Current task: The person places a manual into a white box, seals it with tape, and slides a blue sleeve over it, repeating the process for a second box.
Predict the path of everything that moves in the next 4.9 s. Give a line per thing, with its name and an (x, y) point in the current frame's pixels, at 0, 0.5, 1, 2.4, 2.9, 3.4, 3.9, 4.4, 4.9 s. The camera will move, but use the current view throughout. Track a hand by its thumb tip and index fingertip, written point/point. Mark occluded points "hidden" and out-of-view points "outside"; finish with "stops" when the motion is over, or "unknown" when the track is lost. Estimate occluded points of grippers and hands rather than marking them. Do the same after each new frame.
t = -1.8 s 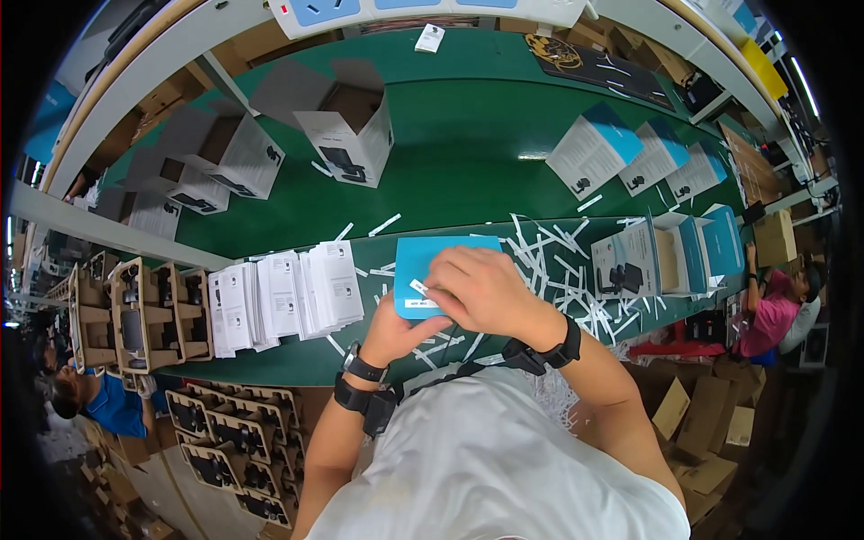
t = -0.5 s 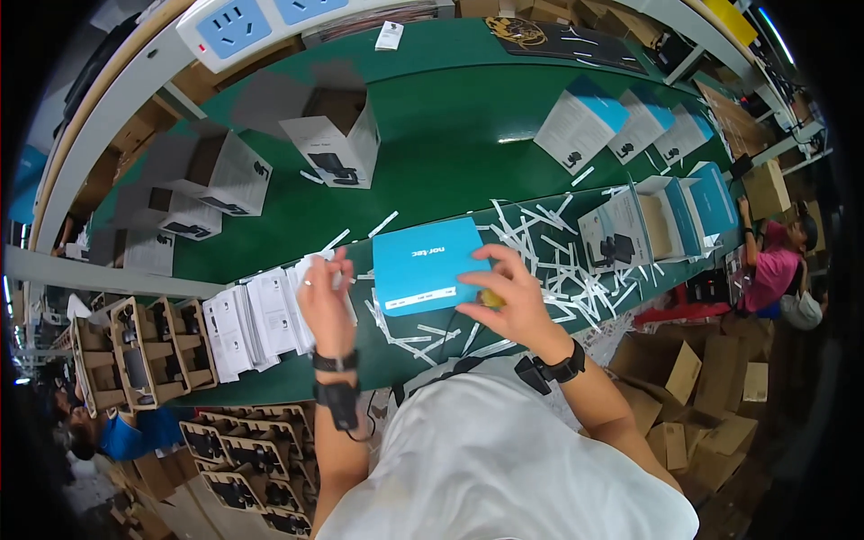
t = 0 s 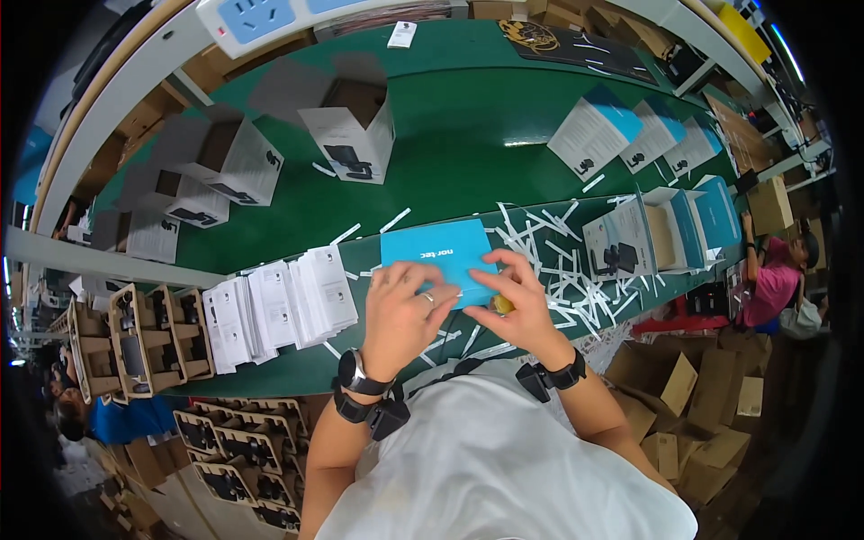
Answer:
white product box with blue lid: (435, 263) (429, 270) (424, 270) (441, 235) (500, 118) (532, 108) (500, 142) (517, 126) (517, 126)
white product box with blue lid: (351, 131) (351, 131) (351, 131) (351, 131) (396, 121) (420, 219) (396, 256) (394, 270) (399, 288)
white folded paper manual: hidden hidden hidden hidden hidden hidden hidden (264, 302) (234, 330)
left hand: (446, 303)/(443, 285) (285, 260)/(277, 256) (403, 318)/(407, 283) (376, 292)/(382, 248) (352, 145)/(356, 129) (389, 315)/(406, 301) (363, 328)/(373, 327) (276, 302)/(254, 299) (240, 339)/(226, 332)
right hand: (470, 315)/(473, 276) (467, 316)/(471, 265) (467, 305)/(473, 279) (468, 275)/(465, 219) (499, 126)/(524, 103) (477, 56)/(480, 41) (507, 72)/(508, 62) (472, 248)/(466, 232) (449, 302)/(454, 284)

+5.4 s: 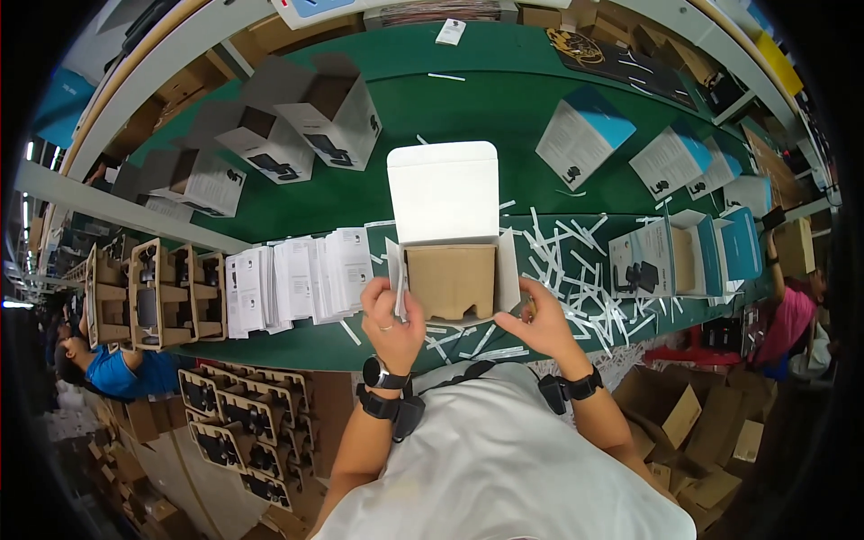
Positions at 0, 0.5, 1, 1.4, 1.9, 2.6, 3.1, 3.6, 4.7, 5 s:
white product box with blue lid: (451, 278) (456, 278) (460, 267) (462, 268) (452, 267) (448, 274) (431, 275) (413, 285) (450, 275) (460, 269)
small yellow hand tool: hidden (558, 307) (533, 269) (528, 268) (483, 268) (461, 276) (443, 283) (453, 299) (523, 322) (528, 318)
left hand: (411, 294)/(397, 286) (410, 305)/(392, 281) (473, 323)/(479, 283) (474, 323)/(480, 284) (474, 322)/(476, 290) (479, 326)/(481, 288) (449, 324)/(446, 296) (455, 326)/(447, 297) (442, 322)/(430, 288) (450, 314)/(445, 290)
right hand: (500, 315)/(513, 282) (527, 313)/(524, 285) (517, 264)/(525, 259) (514, 262)/(522, 261) (465, 262)/(472, 255) (501, 183)/(498, 184) (440, 288)/(430, 277) (440, 317)/(446, 301) (496, 318)/(495, 283) (499, 312)/(500, 288)

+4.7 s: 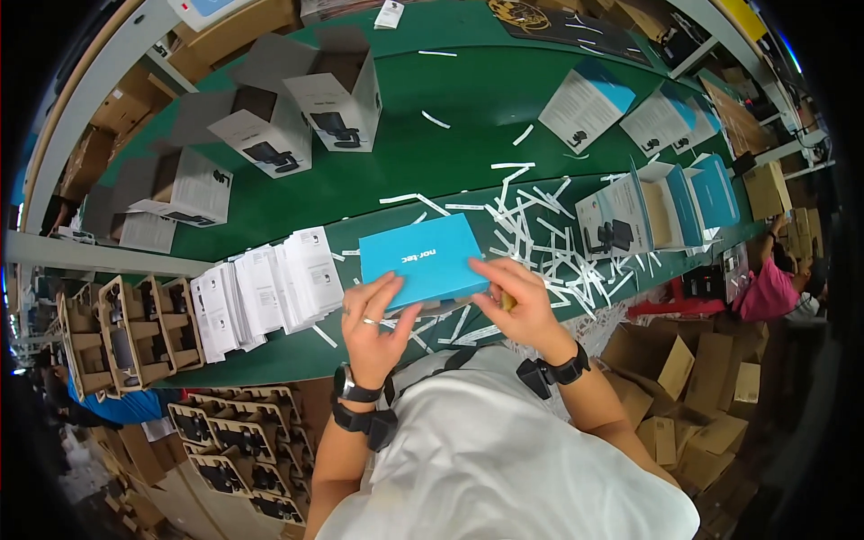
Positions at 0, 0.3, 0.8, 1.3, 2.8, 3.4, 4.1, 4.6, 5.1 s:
white product box with blue lid: (423, 262) (435, 250) (441, 241) (460, 234) (559, 84) (537, 79) stops
white product box with blue lid: (340, 103) (340, 103) (340, 103) (340, 103) (401, 86) (457, 213) (432, 236) stops
white folded paper manual: hidden hidden hidden hidden hidden (301, 263) (366, 289) (367, 271) (383, 242)
small yellow hand tool: (506, 300) (511, 295) (495, 301) hidden hidden hidden hidden (541, 263) (526, 256)
left hand: (421, 312)/(402, 278) (428, 302)/(419, 278) (410, 311)/(420, 273) (443, 325)/(455, 272) (341, 86)/(351, 46) (321, 254)/(300, 242) (359, 288)/(344, 282) (378, 269)/(341, 238) (387, 258)/(350, 232)
right hand: (477, 299)/(471, 263) (479, 293)/(477, 267) (469, 301)/(472, 266) (472, 298)/(472, 273) (501, 109)/(533, 92) (503, 233)/(504, 228) (512, 302)/(506, 293) (514, 260)/(510, 239) (502, 252)/(496, 222)

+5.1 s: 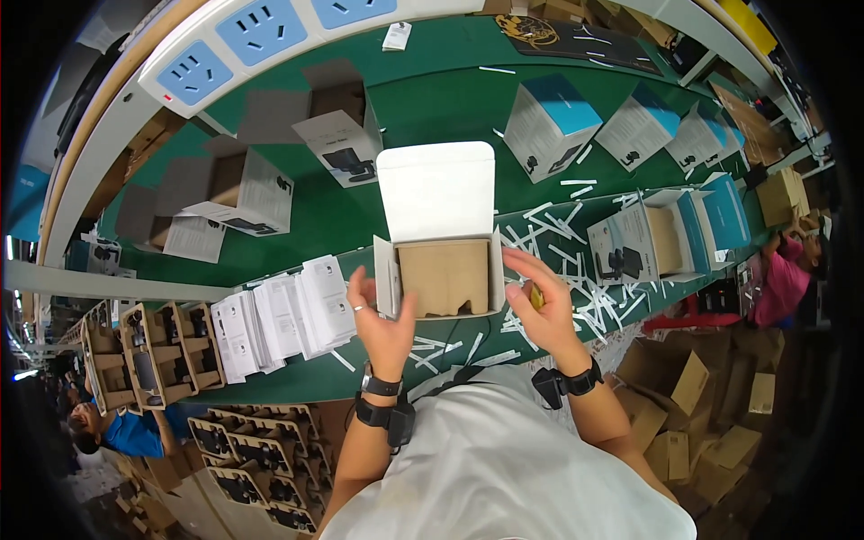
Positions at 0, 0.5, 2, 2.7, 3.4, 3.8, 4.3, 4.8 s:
white product box with blue lid: (443, 277) (443, 272) (447, 270) (433, 284) (425, 286) (431, 273) stops
small yellow hand tool: (535, 294) hidden (513, 194) (490, 236) (458, 291) (516, 314) (494, 321) (486, 325)
left hand: (401, 295)/(365, 270) (449, 312)/(438, 273) (468, 322)/(466, 279) (444, 333)/(437, 309) (442, 331)/(424, 293) (433, 317)/(407, 272) (425, 323)/(419, 278) (442, 319)/(438, 273)
right hand: (511, 290)/(505, 261) (492, 296)/(483, 283) (534, 149)/(505, 166) (430, 306)/(431, 298) (450, 297)/(453, 290) (488, 321)/(496, 278) (475, 313)/(473, 295) (468, 320)/(464, 291)

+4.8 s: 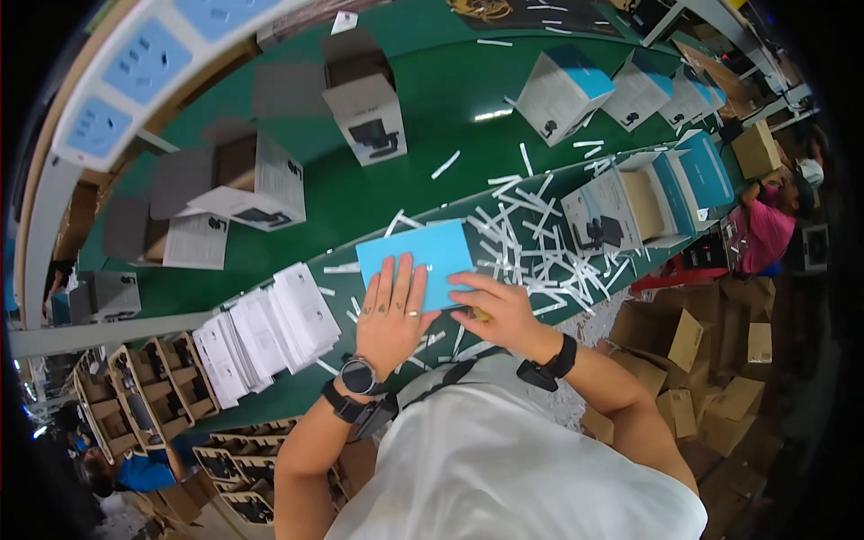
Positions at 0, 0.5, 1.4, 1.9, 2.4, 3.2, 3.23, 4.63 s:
white product box with blue lid: (416, 267) (450, 207) (493, 109) stops
white product box with blue lid: (367, 113) (367, 113) (415, 263) (389, 250) (373, 300) (373, 300) (373, 300) (373, 291)
white folded paper manual: hidden hidden hidden hidden (273, 301) (301, 297) (309, 297) hidden
small yellow hand tool: (479, 315) (485, 247) hidden hidden (510, 287) hidden hidden (391, 280)
left hand: (432, 312)/(421, 266) (400, 288)/(398, 215) (390, 311)/(350, 270) (363, 282)/(346, 252) (273, 306)/(262, 306) (327, 325)/(319, 342) (330, 322)/(320, 338) (425, 329)/(404, 299)
right hand: (458, 311)/(452, 282) (456, 279)/(446, 215) (447, 265)/(459, 223) (431, 240)/(433, 227) (491, 299)/(487, 274) (481, 297)/(476, 292) (480, 297)/(475, 293) (371, 279)/(380, 271)

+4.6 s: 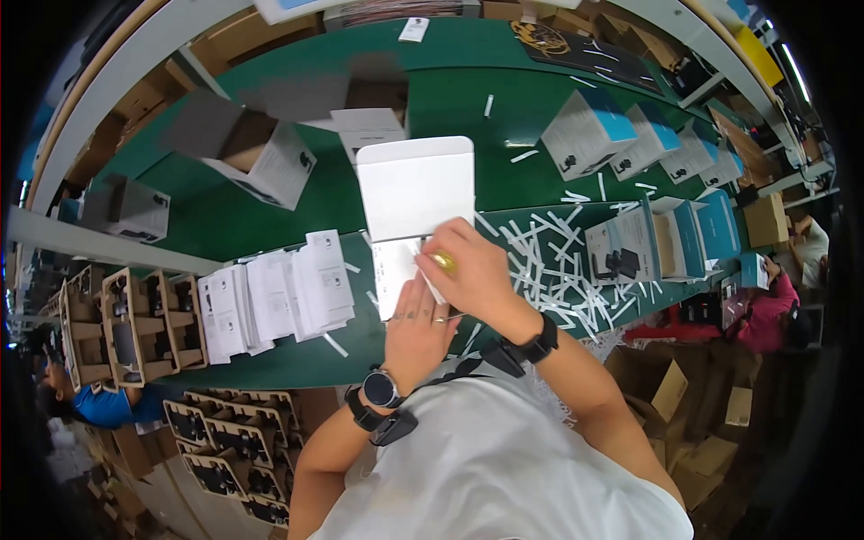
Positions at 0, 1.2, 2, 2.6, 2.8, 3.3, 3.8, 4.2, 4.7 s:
white product box with blue lid: (419, 270) (416, 286) (419, 276) (412, 277) (412, 276) (418, 268) (511, 172) (535, 128) (535, 128)
white product box with blue lid: (373, 124) (373, 124) (373, 124) (373, 124) (373, 124) (373, 124) (482, 86) (470, 146) (426, 260)
small yellow hand tool: (441, 262) (424, 292) (535, 236) (475, 320) (459, 337) (464, 277) (563, 197) (535, 163) hidden
left hand: (454, 319)/(442, 286) (424, 329)/(417, 309) (417, 314)/(378, 275) (406, 331)/(400, 295) (423, 327)/(419, 284) (412, 306)/(404, 250) (439, 164)/(456, 112) (385, 203)/(402, 193) (306, 294)/(280, 289)
right hand: (422, 257)/(433, 251) (403, 304)/(415, 293) (515, 226)/(511, 234) (461, 316)/(458, 295) (457, 325)/(445, 301) (441, 310)/(427, 255) (521, 201)/(543, 161) (501, 164)/(526, 138) (449, 265)/(461, 242)

